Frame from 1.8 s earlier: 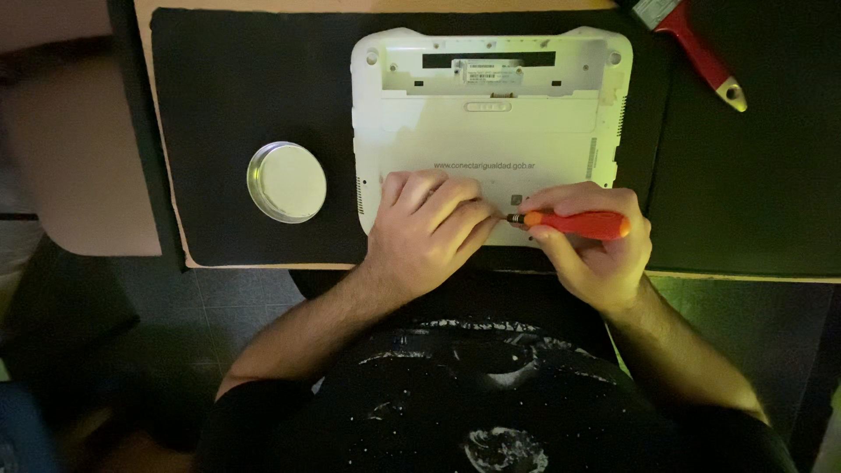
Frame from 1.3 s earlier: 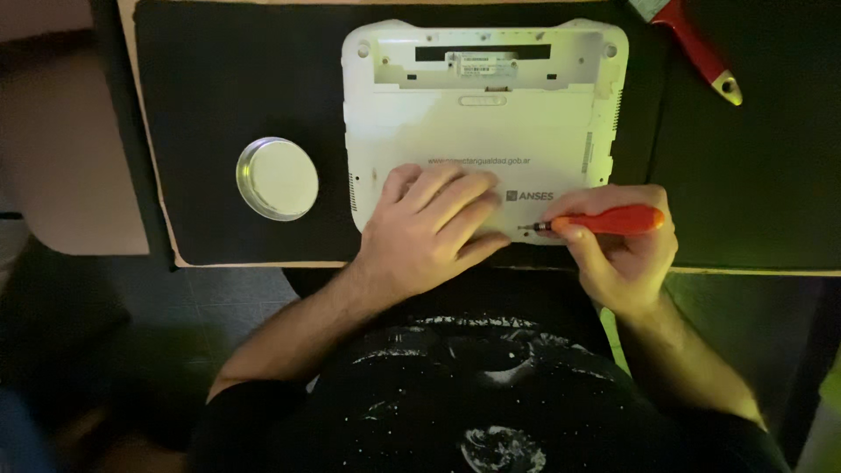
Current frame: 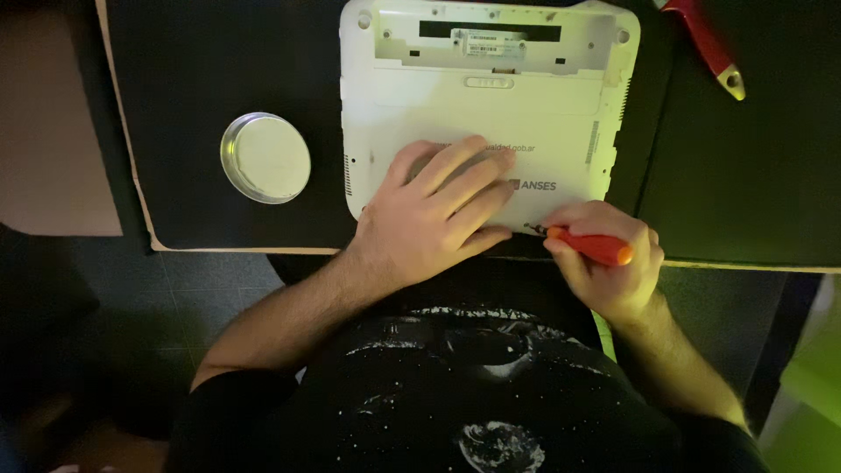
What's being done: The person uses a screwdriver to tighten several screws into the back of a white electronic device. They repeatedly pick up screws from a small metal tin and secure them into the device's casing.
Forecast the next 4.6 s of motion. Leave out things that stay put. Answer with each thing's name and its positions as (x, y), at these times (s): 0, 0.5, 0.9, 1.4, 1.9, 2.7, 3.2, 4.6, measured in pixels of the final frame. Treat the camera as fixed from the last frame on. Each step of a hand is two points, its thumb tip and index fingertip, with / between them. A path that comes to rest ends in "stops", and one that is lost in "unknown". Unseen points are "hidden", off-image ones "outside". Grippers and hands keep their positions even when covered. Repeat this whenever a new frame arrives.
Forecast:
orange-handled screwdriver: (582, 242) (584, 237) (582, 238) (579, 235) (576, 239) (575, 241) (556, 233) (552, 234)
right hand: (539, 240)/(574, 223) (542, 229)/(576, 220) (541, 230)/(573, 221) (540, 228)/(570, 219) (532, 232)/(558, 223) (529, 232)/(564, 222) (543, 256)/(604, 255) (555, 233)/(585, 242)

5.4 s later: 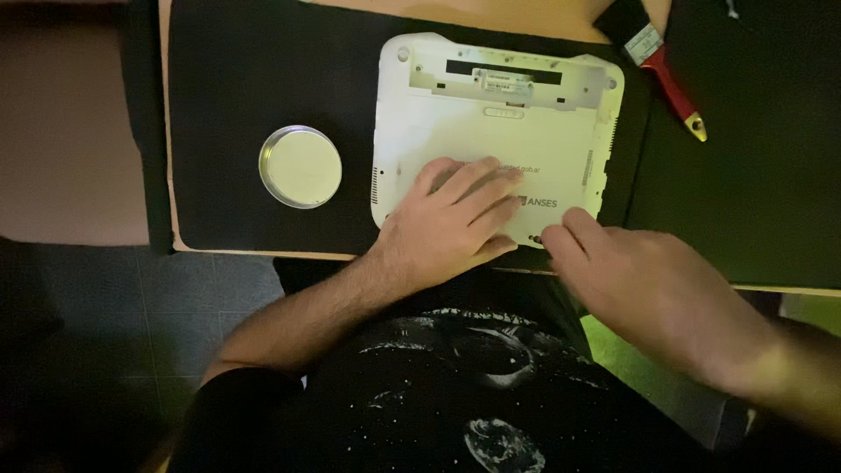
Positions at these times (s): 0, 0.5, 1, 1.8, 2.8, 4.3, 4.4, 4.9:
right hand: (570, 262)/(572, 263) (608, 257)/(578, 268) (603, 261)/(578, 269) (583, 251)/(569, 278) (572, 259)/(560, 269) (587, 262)/(558, 267) (572, 263)/(556, 265) (569, 253)/(577, 275)

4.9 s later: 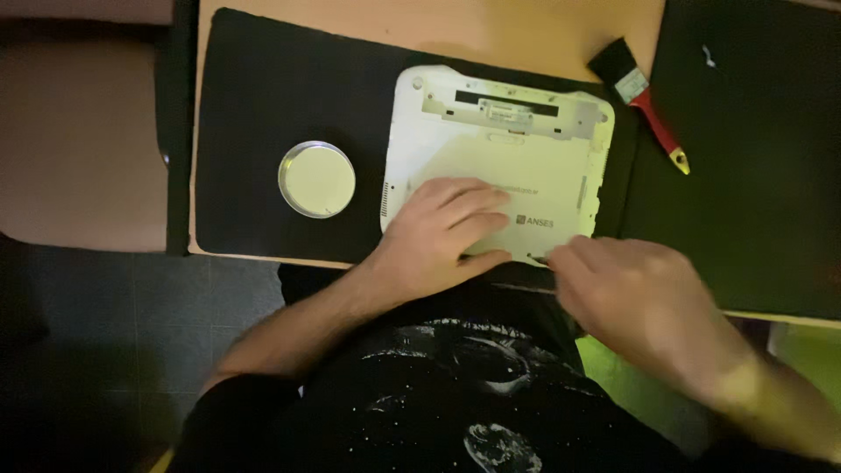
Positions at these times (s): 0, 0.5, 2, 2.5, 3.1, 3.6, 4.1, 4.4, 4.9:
orange-handled screwdriver: (543, 260) (640, 193) hidden (636, 223) stops
white battery pack: hidden hidden outside (480, 202) (495, 205) (492, 173) (498, 161) stops
small round metal tin: (317, 180) (287, 169) (272, 173) stops
left hand: (514, 252)/(503, 221) (338, 176)/(357, 168) outside (391, 221)/(370, 217) (402, 228)/(390, 228) (402, 191)/(384, 207) (411, 184)/(393, 200) stops
right hand: (568, 266)/(576, 287) (637, 200)/(645, 204) (431, 31)/outside (560, 235)/(562, 242) (569, 250)/(571, 242) (566, 228)/(576, 217) (578, 208)/(592, 187) (579, 205)/(593, 186) (579, 201)/(590, 189)

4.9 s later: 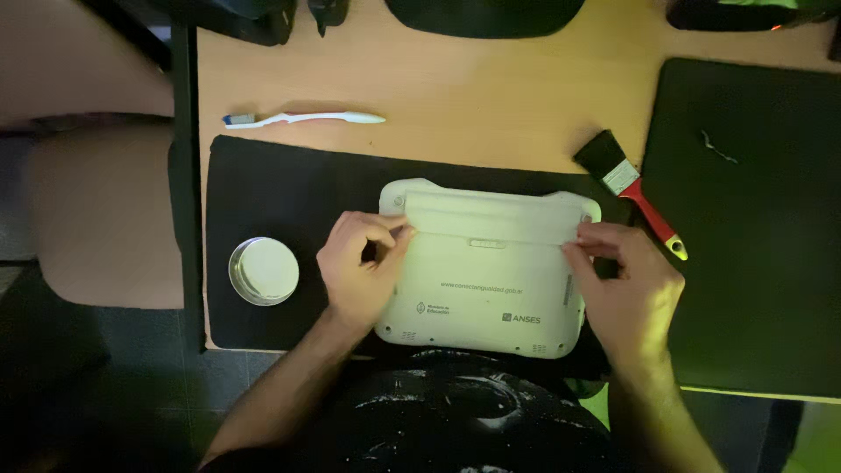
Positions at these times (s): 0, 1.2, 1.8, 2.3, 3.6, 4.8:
orange-handled screwdriver: (628, 279) (628, 279) (630, 274) (632, 272) hidden (650, 303)
white netbook: (485, 269) (485, 269) (485, 269) (485, 269) (576, 292) (448, 287)
white battery pack: (493, 217) (494, 205) (494, 205) (494, 205) (556, 208) hidden
small round metal tin: (264, 271) (264, 271) (264, 271) (278, 249) (249, 224) (249, 224)
left hand: (407, 227)/(390, 251) (469, 278)/(450, 256) (436, 292)/(431, 277) (316, 247)/(294, 212) (504, 314)/(478, 222) (357, 243)/(342, 185)
right hand: (572, 244)/(583, 233) (486, 295)/(504, 244) (564, 266)/(573, 252) (627, 262)/(626, 254) (567, 270)/(553, 219) (541, 360)/(550, 283)

